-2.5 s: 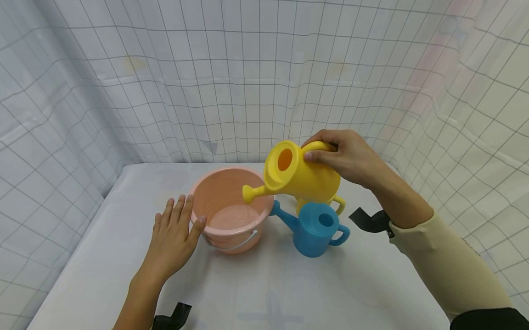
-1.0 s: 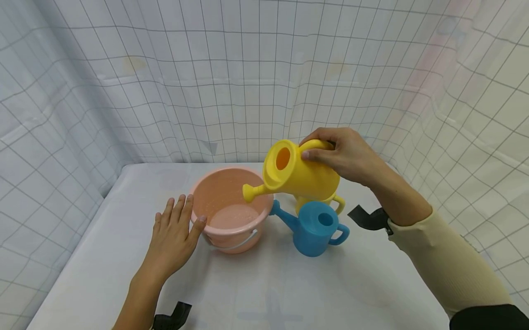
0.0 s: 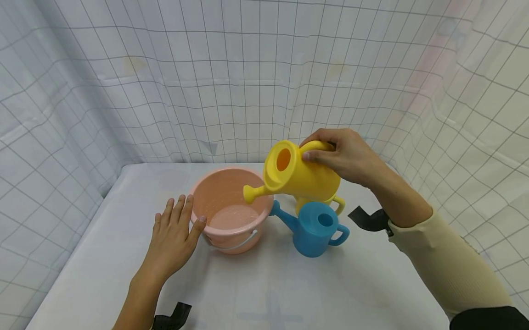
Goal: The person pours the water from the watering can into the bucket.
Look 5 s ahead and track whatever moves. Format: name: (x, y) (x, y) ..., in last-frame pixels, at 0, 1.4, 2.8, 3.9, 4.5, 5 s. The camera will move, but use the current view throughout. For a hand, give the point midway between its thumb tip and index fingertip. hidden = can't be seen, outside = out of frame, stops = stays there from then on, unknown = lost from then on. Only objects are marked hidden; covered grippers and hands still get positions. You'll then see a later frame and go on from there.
yellow plastic watering can: (300, 173) (300, 171) (302, 174) (302, 179) (302, 191) (302, 204)
right hand: (293, 154) (298, 150) (311, 155) (317, 162) (320, 177) (320, 191)

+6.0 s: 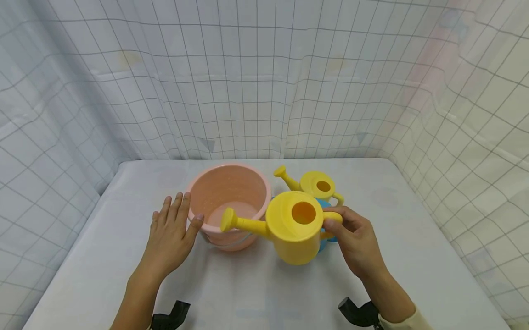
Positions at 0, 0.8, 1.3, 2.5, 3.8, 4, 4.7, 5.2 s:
yellow plastic watering can: (295, 227) (293, 245) (291, 257) (288, 265) stops
right hand: (314, 217) (312, 237) (308, 245) (300, 255) (301, 258) (300, 259) (308, 253) (324, 241)

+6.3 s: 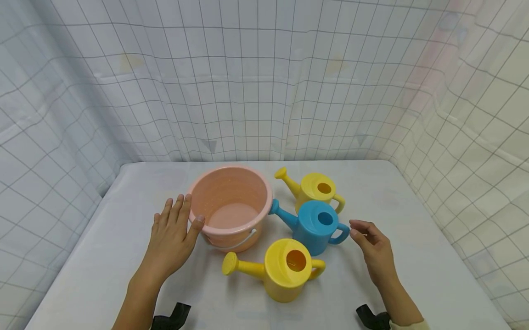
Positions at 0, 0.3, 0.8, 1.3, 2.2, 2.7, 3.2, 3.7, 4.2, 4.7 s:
blue plastic watering can: (316, 227) (316, 227) (315, 228) (316, 228) (315, 228) (316, 229) (317, 229) (319, 228) (323, 226) (331, 220)
right hand: (342, 226) (337, 225) (328, 223) (327, 224) (326, 227) (328, 227) (329, 227) (332, 226) (338, 224) (346, 219)

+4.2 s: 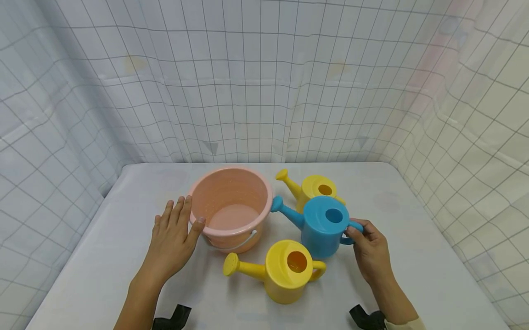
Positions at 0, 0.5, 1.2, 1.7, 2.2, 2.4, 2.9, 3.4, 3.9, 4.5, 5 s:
blue plastic watering can: (324, 227) (332, 221) (334, 214) (332, 211) (328, 208) (325, 206) (317, 201) (310, 197) (308, 193) (307, 189) (306, 187)
right hand: (339, 225) (347, 221) (351, 214) (350, 209) (345, 203) (342, 200) (334, 195) (327, 188) (323, 182) (320, 174) (316, 171)

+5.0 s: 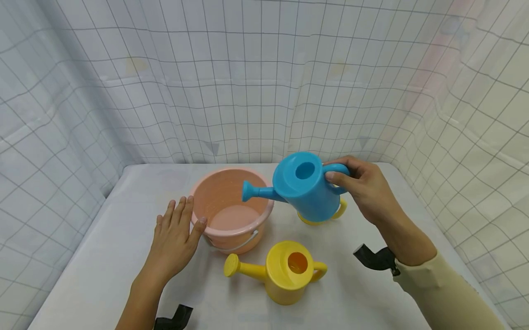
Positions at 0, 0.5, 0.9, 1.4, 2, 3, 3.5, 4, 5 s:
blue plastic watering can: (307, 187) (306, 183) (305, 181) (305, 179) (303, 178) stops
right hand: (316, 171) (313, 166) (310, 164) (307, 163) (304, 160) unknown

